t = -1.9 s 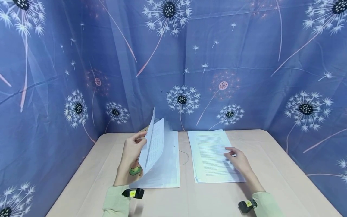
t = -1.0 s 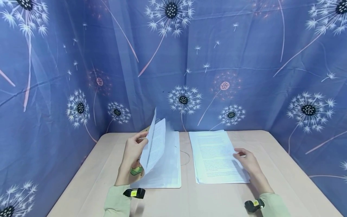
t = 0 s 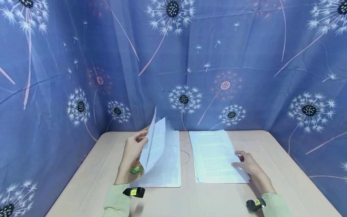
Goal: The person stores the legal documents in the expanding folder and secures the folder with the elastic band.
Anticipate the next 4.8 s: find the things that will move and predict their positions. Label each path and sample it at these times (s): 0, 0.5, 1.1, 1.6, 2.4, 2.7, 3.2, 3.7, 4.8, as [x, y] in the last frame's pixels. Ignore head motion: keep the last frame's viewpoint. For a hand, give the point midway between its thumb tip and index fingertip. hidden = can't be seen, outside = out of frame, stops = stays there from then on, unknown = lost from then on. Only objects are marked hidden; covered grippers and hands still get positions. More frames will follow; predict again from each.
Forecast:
printed white document sheets: [216, 155] [217, 156] [218, 156] [219, 155] [222, 150] [223, 148] [223, 145] [219, 141] [215, 132]
right hand: [237, 157] [238, 157] [239, 159] [240, 155] [243, 150] [244, 148] [245, 146] [241, 140] [237, 133]

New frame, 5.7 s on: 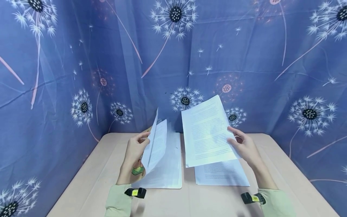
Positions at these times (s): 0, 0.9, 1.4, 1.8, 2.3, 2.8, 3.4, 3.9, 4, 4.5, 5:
printed white document sheets: [207, 132] [198, 132] [194, 133] [191, 133] [190, 131] [189, 132] [188, 138] [183, 140] [182, 140] [179, 143] [176, 144]
right hand: [229, 133] [219, 132] [214, 133] [213, 131] [211, 128] [210, 129] [209, 135] [204, 136] [202, 137] [197, 140] [193, 141]

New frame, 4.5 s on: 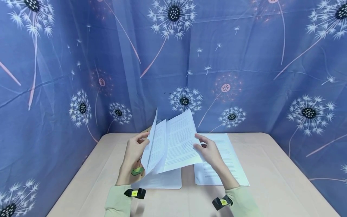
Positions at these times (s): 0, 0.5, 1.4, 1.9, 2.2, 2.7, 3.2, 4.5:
printed white document sheets: [178, 143] [175, 144] [172, 146] [170, 147] [169, 148] [167, 148] [165, 149] hidden
right hand: [197, 139] [192, 141] [187, 143] [183, 145] [179, 146] [174, 150] [170, 151] [175, 149]

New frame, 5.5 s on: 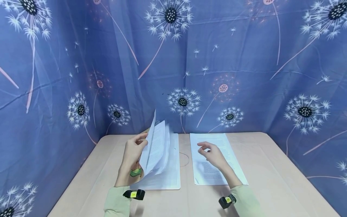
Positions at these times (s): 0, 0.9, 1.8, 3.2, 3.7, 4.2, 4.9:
right hand: [199, 147] [216, 149] [226, 153] [238, 159] [240, 160] [240, 160] [243, 160]

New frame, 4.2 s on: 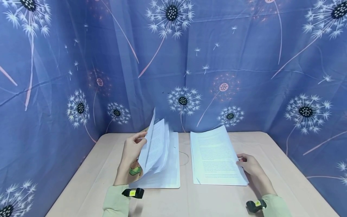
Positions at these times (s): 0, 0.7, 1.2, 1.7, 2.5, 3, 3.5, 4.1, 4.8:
printed white document sheets: [216, 156] [219, 154] [214, 157] [216, 157] [220, 154] [221, 153] [221, 151] [222, 147] [221, 145]
right hand: [240, 160] [243, 159] [236, 160] [239, 159] [240, 158] [241, 154] [240, 150] [242, 147] [242, 144]

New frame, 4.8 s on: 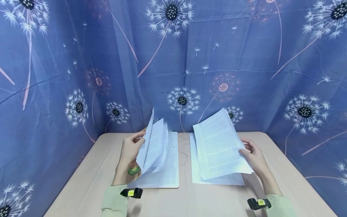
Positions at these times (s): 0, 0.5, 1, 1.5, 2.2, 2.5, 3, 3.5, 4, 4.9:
printed white document sheets: [220, 145] [218, 142] [217, 140] [215, 137] [209, 135] [205, 134] [200, 134] [196, 134] [192, 135] [184, 138]
right hand: [242, 144] [240, 141] [239, 139] [236, 137] [231, 134] [228, 133] [222, 134] [218, 135] [214, 136] [206, 138]

